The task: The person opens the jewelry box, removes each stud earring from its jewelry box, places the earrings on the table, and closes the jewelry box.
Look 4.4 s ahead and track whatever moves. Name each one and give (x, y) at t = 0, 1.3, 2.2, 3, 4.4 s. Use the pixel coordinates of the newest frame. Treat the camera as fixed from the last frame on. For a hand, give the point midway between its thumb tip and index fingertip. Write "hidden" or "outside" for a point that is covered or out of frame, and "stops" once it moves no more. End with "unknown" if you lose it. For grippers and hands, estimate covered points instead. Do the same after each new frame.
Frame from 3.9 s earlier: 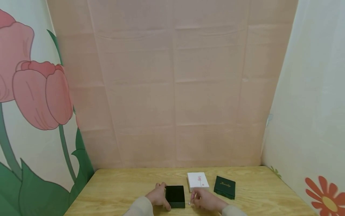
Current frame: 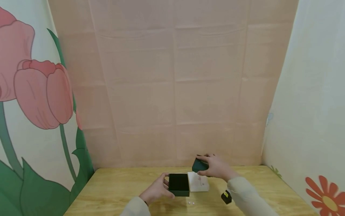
dark green jewelry box base: (179, 185) (183, 190) (183, 191) (185, 190) (174, 189)
dark green lid with gold lettering: (200, 166) (180, 179) (180, 180) (181, 180) (174, 179)
left hand: (179, 186) (181, 184) (181, 184) (182, 181) (173, 180)
right hand: (203, 163) (181, 180) (181, 182) (183, 182) (321, 195)

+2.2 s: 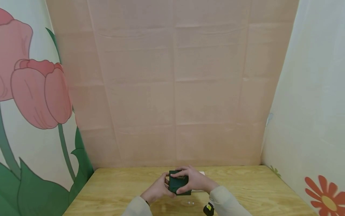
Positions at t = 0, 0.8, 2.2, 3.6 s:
dark green jewelry box base: (182, 193) (183, 192) (173, 190) (171, 195)
dark green lid with gold lettering: (179, 182) (182, 182) (173, 181) (172, 185)
left hand: (180, 186) (181, 183) (172, 182) (170, 187)
right hand: (180, 183) (182, 184) (327, 200) (324, 197)

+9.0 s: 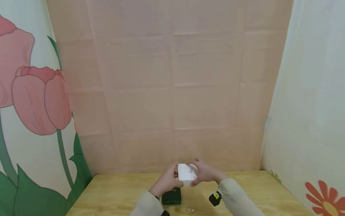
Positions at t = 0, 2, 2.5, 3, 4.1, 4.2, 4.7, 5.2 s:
left hand: (188, 174) (187, 179) (187, 180) stops

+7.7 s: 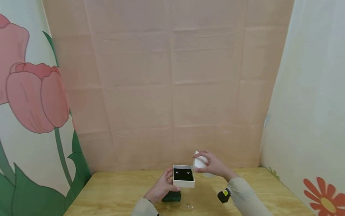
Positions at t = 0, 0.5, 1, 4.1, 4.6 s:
white jewelry box base with black insert: (183, 176) (183, 176) (183, 177) (175, 206) (176, 206)
white lid with pink print: (202, 163) (209, 176) (214, 185) (215, 189) (215, 189)
left hand: (183, 179) (183, 179) (183, 180) (175, 206) (174, 205)

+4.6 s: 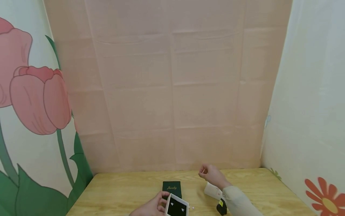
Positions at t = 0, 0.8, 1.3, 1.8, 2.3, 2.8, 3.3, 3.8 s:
left hand: (175, 205) (173, 211) stops

